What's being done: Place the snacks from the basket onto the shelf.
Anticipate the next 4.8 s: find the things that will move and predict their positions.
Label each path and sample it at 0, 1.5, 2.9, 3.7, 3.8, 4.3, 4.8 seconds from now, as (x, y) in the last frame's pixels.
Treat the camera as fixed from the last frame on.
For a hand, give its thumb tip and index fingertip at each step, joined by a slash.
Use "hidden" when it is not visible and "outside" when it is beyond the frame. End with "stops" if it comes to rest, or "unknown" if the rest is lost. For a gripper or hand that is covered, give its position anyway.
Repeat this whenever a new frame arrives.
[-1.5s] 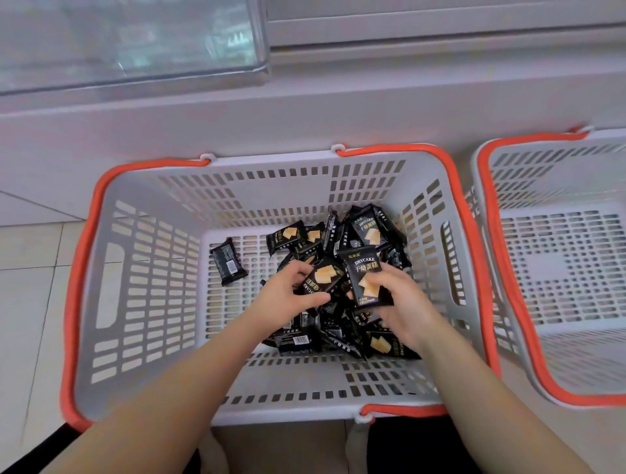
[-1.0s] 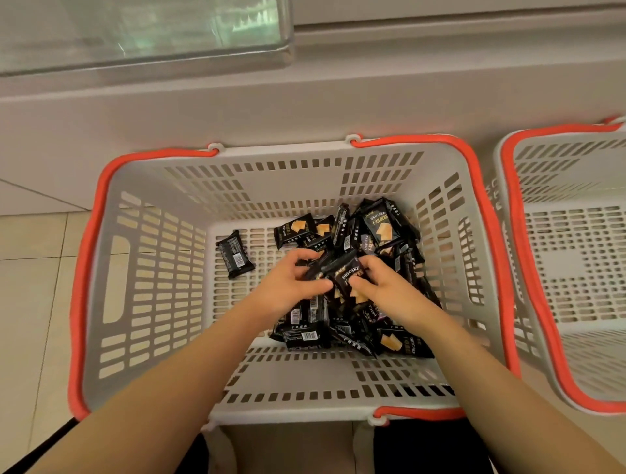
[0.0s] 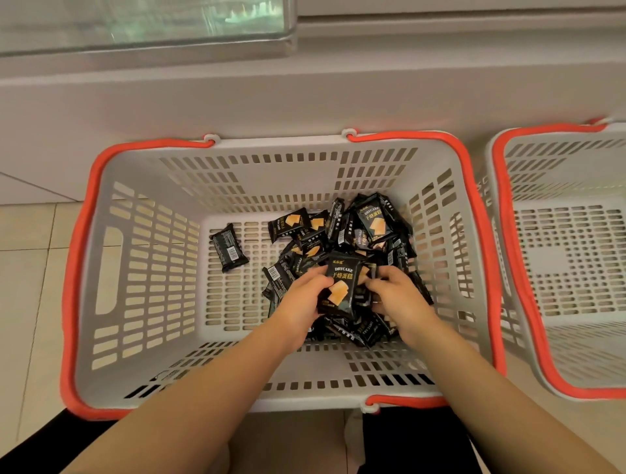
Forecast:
bunch of black snack packets: (341, 284) (277, 228) outside outside outside outside outside
left hand: (331, 283)/(341, 269) (264, 227)/(278, 223) outside outside outside outside outside
right hand: (363, 278)/(357, 273) (376, 244)/(366, 229) outside outside outside outside outside

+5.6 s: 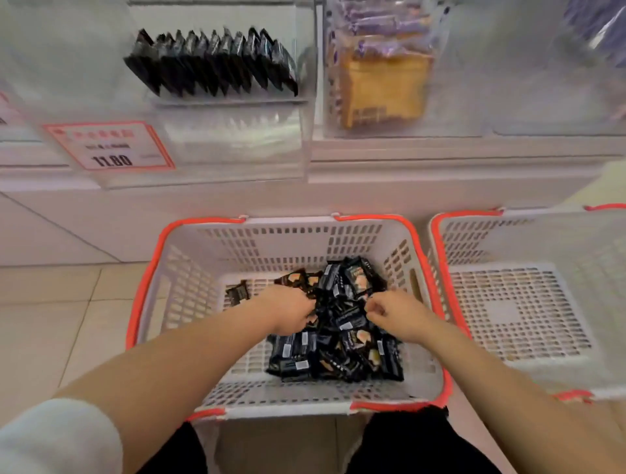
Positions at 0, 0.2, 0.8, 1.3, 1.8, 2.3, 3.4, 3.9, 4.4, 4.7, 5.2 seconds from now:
bunch of black snack packets: hidden hidden (306, 352) (306, 313) (328, 318) (322, 314) (295, 259) (257, 242) (220, 165) (214, 44) outside
left hand: (307, 310)/(304, 305) (305, 337)/(302, 335) (309, 378)/(310, 352) (309, 305)/(319, 314) (320, 304)/(334, 310) (317, 298)/(332, 307) (295, 248)/(292, 246) (238, 205)/(263, 215) (202, 183)/(190, 111) (173, 48)/outside (256, 64)/(286, 63)
right hand: (366, 311)/(366, 311) (371, 334)/(367, 333) (338, 326)/(342, 321) (357, 301)/(354, 302) (322, 323)/(324, 294) (328, 297)/(329, 309) (329, 302)/(321, 277) (269, 256)/(273, 212) (240, 158)/(232, 144) (198, 60)/(177, 36) outside

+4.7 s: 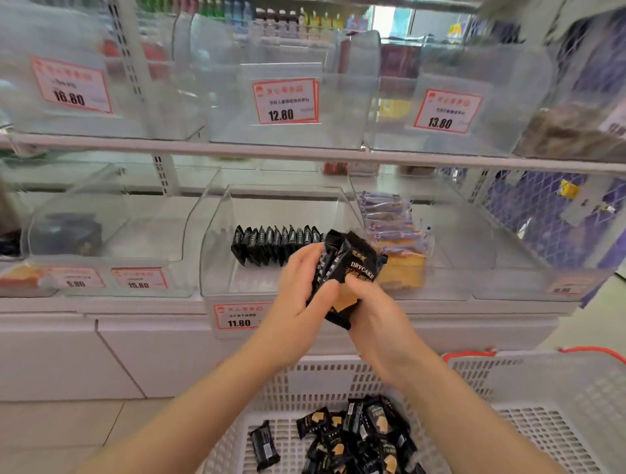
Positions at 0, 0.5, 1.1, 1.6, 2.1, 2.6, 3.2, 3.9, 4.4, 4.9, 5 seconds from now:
bunch of black snack packets: (346, 274) (398, 232) (352, 209) (312, 212) (305, 221) (327, 196) (323, 200) (260, 257) (228, 264) (233, 253) (235, 253)
left hand: (337, 282)/(336, 244) (319, 242)/(335, 239) (307, 247)/(320, 247) (292, 237)/(308, 225) (287, 232)/(305, 226) (302, 243)/(315, 224) (313, 232)/(307, 216) (230, 234)/(221, 201) (208, 269)/(216, 224) (212, 261)/(217, 221) (214, 254)/(217, 219)
right hand: (336, 279)/(315, 259) (390, 226)/(391, 232) (346, 203)/(358, 183) (317, 215)/(322, 204) (316, 222)/(314, 215) (330, 193)/(333, 186) (324, 202)/(331, 196) (266, 251)/(271, 251) (223, 272)/(227, 270) (221, 265)/(240, 250) (222, 265)/(245, 249)

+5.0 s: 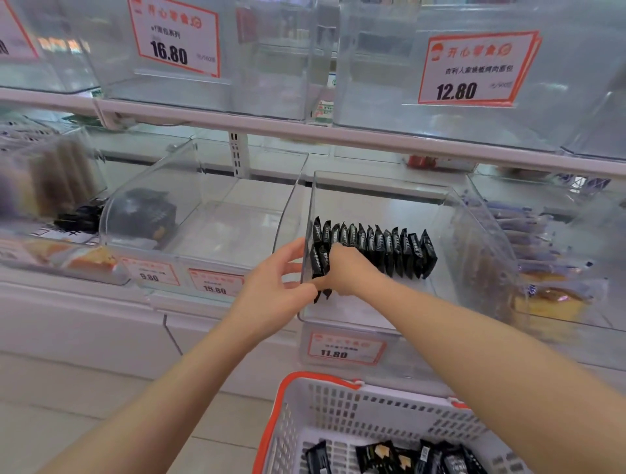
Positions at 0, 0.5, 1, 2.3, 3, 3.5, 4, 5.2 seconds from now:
bunch of black snack packets: hidden hidden hidden outside outside outside outside (525, 434)
left hand: (318, 286)/(326, 239) (411, 364)/(416, 334) outside outside outside outside outside (482, 425)/(515, 415)
right hand: (305, 284)/(331, 265) (443, 374)/(450, 384) outside outside outside outside outside/(462, 462) (496, 465)/(528, 410)

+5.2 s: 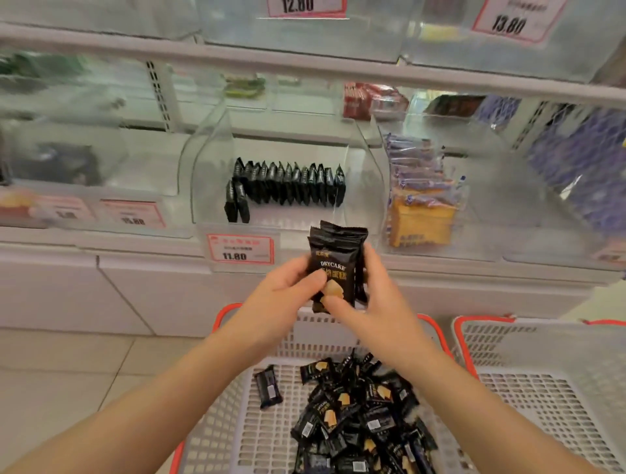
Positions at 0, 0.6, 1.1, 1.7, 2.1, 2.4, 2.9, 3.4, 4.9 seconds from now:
bunch of black snack packets: (336, 266) (290, 178) (255, 202) (257, 204) (254, 200) (256, 202) (257, 196) stops
left hand: (322, 275)/(342, 262) (232, 178)/(232, 184) (239, 221)/(229, 211) (238, 202)/(235, 192) (226, 183)/(237, 177) (225, 185)/(233, 189) (333, 292)/(329, 285) (331, 403)/(322, 406) (340, 424)/(345, 418)
right hand: (318, 291)/(328, 242) (280, 178)/(289, 184) (234, 218)/(258, 205) (245, 222)/(263, 197) (252, 209)/(265, 194) (263, 218)/(279, 209) (342, 286)/(339, 289) (402, 428)/(401, 425) (377, 442)/(376, 430)

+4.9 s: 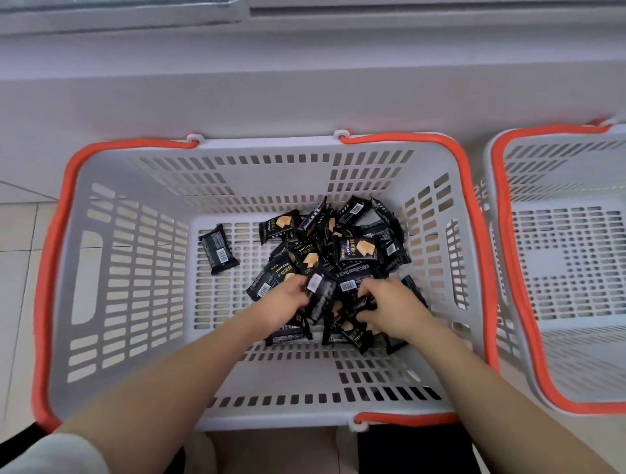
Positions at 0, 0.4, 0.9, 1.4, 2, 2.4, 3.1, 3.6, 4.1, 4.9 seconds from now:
bunch of black snack packets: (319, 293) (300, 270) (325, 297) (307, 302) (297, 284) (304, 254) (211, 209) hidden hidden outside
left hand: (310, 294)/(318, 286) (295, 247)/(321, 263) (322, 275)/(329, 287) (309, 301)/(300, 291) (298, 284)/(293, 276) (304, 252)/(303, 238) (175, 127)/(240, 50) unknown
right hand: (356, 311)/(356, 299) (362, 263)/(361, 254) (333, 294)/(337, 272) (362, 295)/(356, 283) (362, 330)/(357, 309) (349, 330)/(344, 303) (252, 233)/(141, 126) unknown

